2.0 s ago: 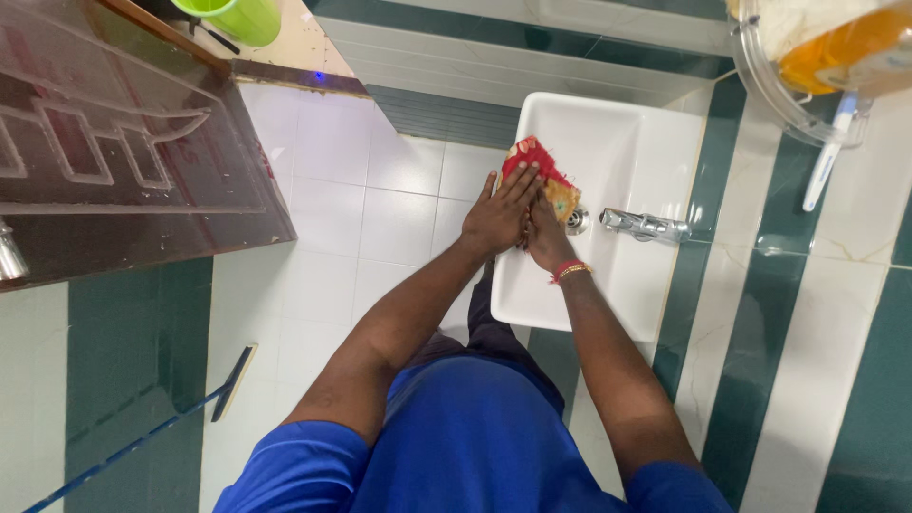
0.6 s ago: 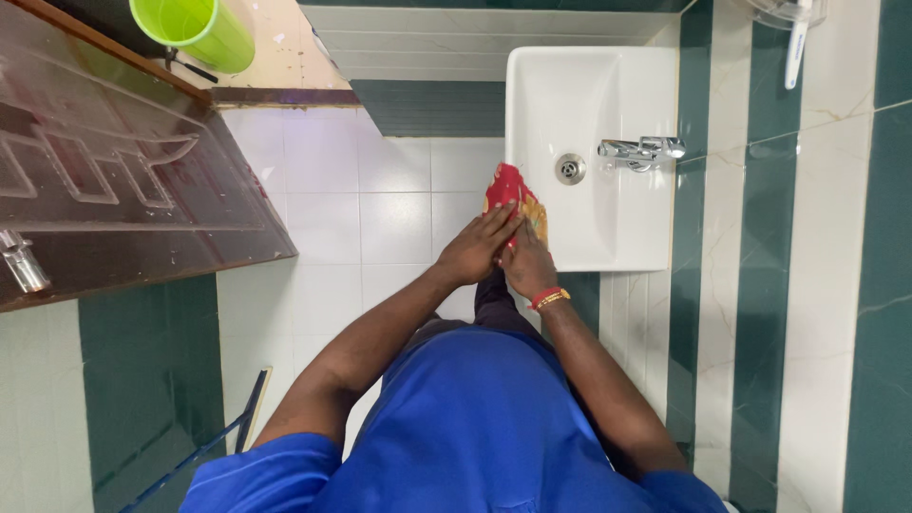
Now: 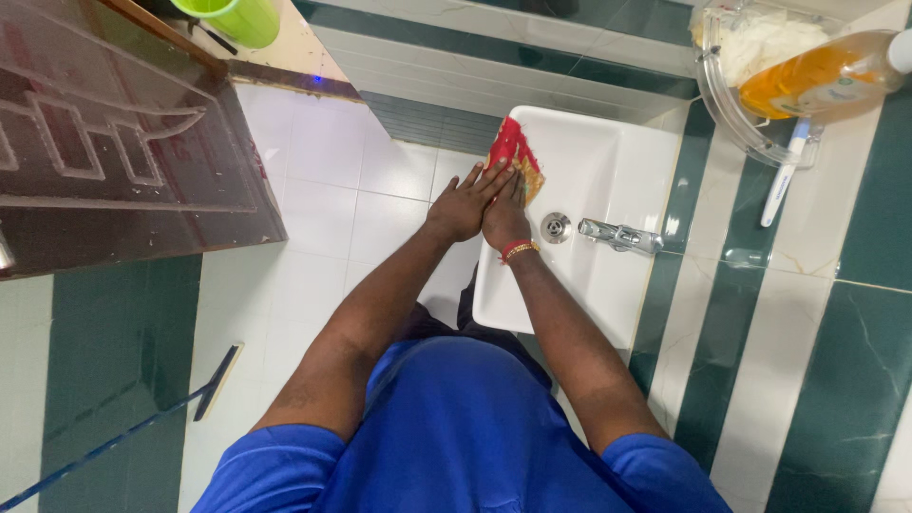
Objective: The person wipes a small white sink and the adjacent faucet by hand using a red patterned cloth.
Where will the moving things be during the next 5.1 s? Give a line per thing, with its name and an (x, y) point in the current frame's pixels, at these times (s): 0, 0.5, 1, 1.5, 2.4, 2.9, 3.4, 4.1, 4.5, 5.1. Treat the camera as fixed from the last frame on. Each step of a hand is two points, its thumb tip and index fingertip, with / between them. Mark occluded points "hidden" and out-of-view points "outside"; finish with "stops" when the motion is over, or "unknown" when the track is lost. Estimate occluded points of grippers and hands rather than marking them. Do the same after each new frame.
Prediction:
red patterned cloth: (514, 158) (522, 166) (524, 333) (520, 307) (557, 224) (527, 314) (540, 299) (546, 237) (520, 299) (541, 248)
left hand: (496, 206)/(513, 169) (496, 227)/(520, 179) (497, 352)/(536, 345) (512, 328)/(531, 314) (547, 249)/(565, 237) (515, 329)/(533, 318) (529, 320)/(546, 314) (533, 259)/(555, 249) (504, 318)/(526, 304) (529, 271)/(548, 262)
right hand: (483, 196)/(513, 164) (500, 209)/(528, 173) (503, 370)/(527, 342) (495, 345)/(526, 326) (524, 269)/(563, 252) (502, 349)/(532, 334) (510, 333)/(546, 319) (515, 281)/(550, 259) (494, 341)/(523, 314) (511, 290)/(548, 267)

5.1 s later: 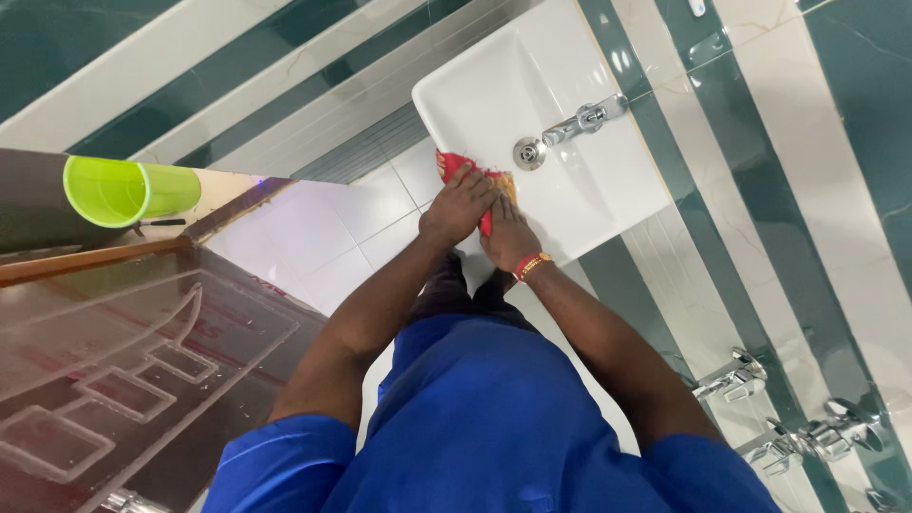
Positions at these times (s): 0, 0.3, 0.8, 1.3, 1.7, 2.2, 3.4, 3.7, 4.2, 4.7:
red patterned cloth: (479, 182) (464, 144) (465, 194) (458, 235) (463, 185) (461, 148) (470, 166) (461, 130) (470, 219) (462, 197)
left hand: (482, 206)/(493, 189) (471, 164)/(479, 143) (463, 218)/(474, 192) (464, 263)/(469, 228) (473, 202)/(465, 182) (469, 172)/(466, 141) (475, 194)/(473, 161) (464, 169)/(462, 121) (488, 241)/(471, 213) (463, 231)/(456, 202)
right hand: (482, 232)/(499, 194) (472, 198)/(487, 159) (465, 245)/(480, 199) (474, 254)/(473, 242) (483, 217)/(479, 186) (475, 192)/(476, 146) (481, 209)/(482, 168) (475, 173)/(476, 128) (497, 242)/(491, 218) (480, 235)/(467, 203)

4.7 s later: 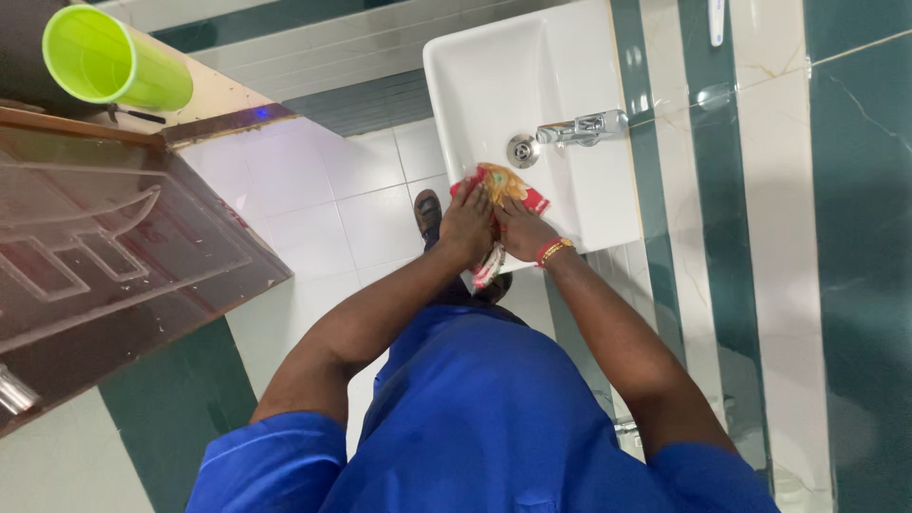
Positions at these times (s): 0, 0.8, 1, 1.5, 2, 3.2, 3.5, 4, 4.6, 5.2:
red patterned cloth: (496, 198) (503, 169) (505, 214) (494, 215) (512, 135) (500, 181) (500, 121) (508, 181) (508, 210) (510, 159)
left hand: (491, 233)/(490, 201) (500, 203)/(503, 168) (513, 245)/(504, 212) (493, 246)/(488, 215) (510, 170)/(513, 129) (490, 217)/(493, 184) (486, 159)/(489, 119) (506, 222)/(498, 181) (504, 246)/(498, 219) (509, 186)/(515, 153)
right hand: (502, 239)/(497, 204) (510, 211)/(511, 177) (518, 245)/(514, 217) (499, 246)/(493, 221) (517, 176)/(524, 142) (497, 227)/(499, 191) (493, 176)/(498, 133) (511, 226)/(512, 191) (515, 238)/(513, 218) (510, 194)/(519, 165)

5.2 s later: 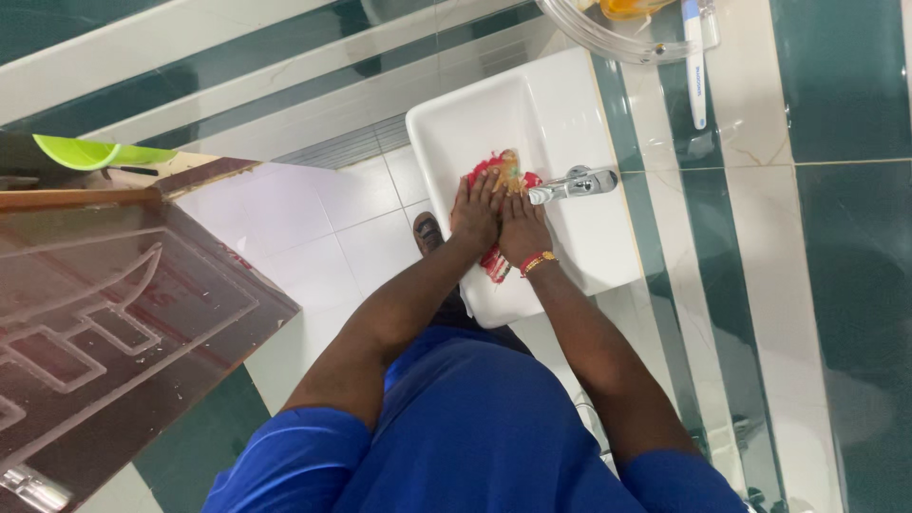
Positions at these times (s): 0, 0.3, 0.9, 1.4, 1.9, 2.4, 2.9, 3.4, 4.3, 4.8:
red patterned cloth: (499, 190) (499, 226) (537, 251) (556, 219) (555, 188) (547, 185) (556, 228) (538, 183) (559, 228) (557, 182)
left hand: (501, 216)/(503, 183) (500, 260)/(491, 228) (519, 242)/(528, 210) (543, 259)/(552, 218) (532, 236)/(538, 189) (528, 238)/(554, 197) (535, 267)/(555, 234) (530, 227)/(543, 193) (536, 269)/(560, 238) (545, 224)/(564, 188)
right hand: (503, 224)/(508, 194) (512, 256)/(511, 244) (576, 240)/(572, 212) (552, 260)/(569, 223) (546, 228)/(559, 189) (550, 229)/(561, 195) (561, 272)/(565, 240) (538, 226)/(551, 186) (558, 270)/(572, 232) (556, 219)/(573, 185)

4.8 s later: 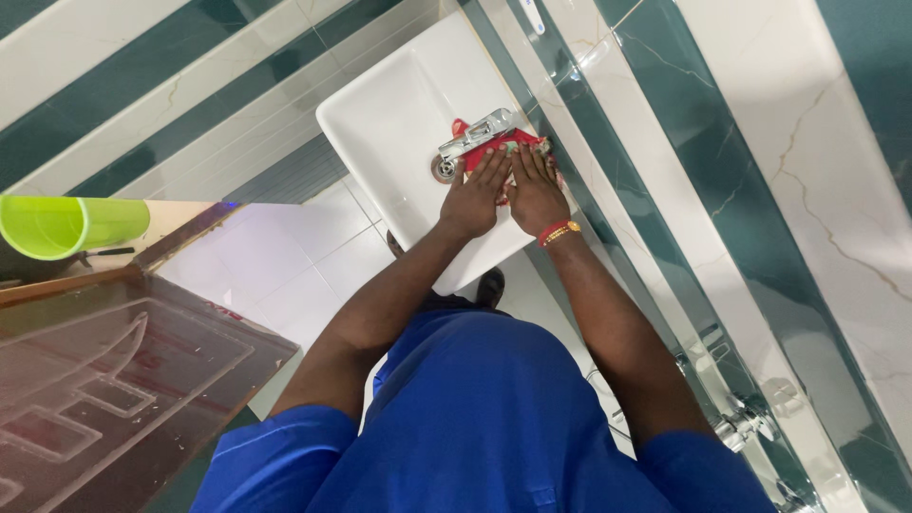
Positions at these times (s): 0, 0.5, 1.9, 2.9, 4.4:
red patterned cloth: (500, 151) (516, 188) (523, 186) (515, 166) (414, 216)
left hand: (498, 193)/(507, 155) (498, 235)/(509, 196) (513, 227)/(528, 194) (502, 211)/(518, 168) (418, 265)/(404, 219)
right hand: (508, 187)/(517, 151) (515, 222)/(517, 187) (523, 223)/(537, 190) (506, 216)/(529, 170) (432, 244)/(421, 216)

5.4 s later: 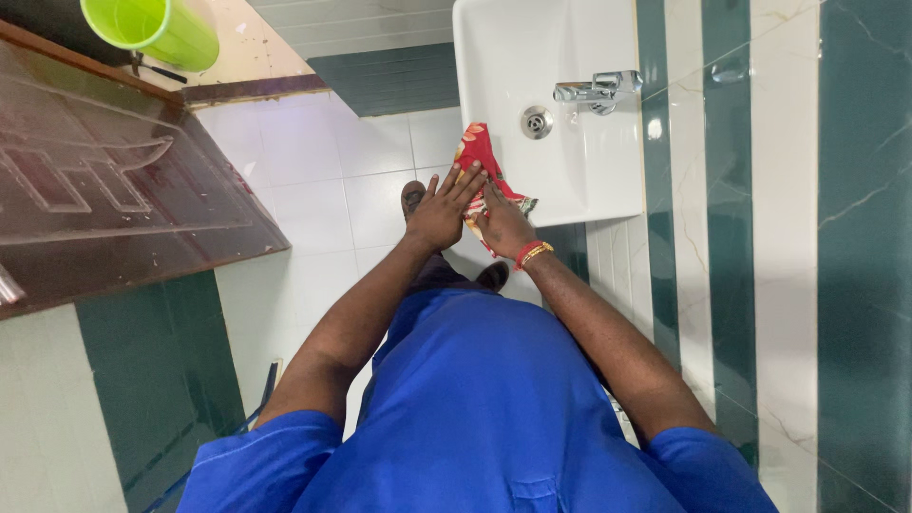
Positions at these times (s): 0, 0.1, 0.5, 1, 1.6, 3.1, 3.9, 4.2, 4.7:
red patterned cloth: (486, 174) (492, 165) (519, 114) (517, 118) (507, 194) (525, 223) (531, 107) (533, 112) (531, 230)
left hand: (460, 211)/(483, 171) (470, 204)/(493, 165) (492, 158)/(524, 117) (480, 170)/(514, 125) (499, 224)/(520, 206) (502, 260)/(534, 238) (519, 148)/(540, 128) (521, 152)/(539, 134) (512, 261)/(534, 239)
right hand: (474, 216)/(488, 182) (482, 209)/(498, 172) (501, 165)/(530, 125) (507, 178)/(527, 134) (496, 251)/(516, 217) (511, 278)/(531, 248) (508, 160)/(541, 133) (511, 170)/(539, 143) (516, 275)/(538, 245)

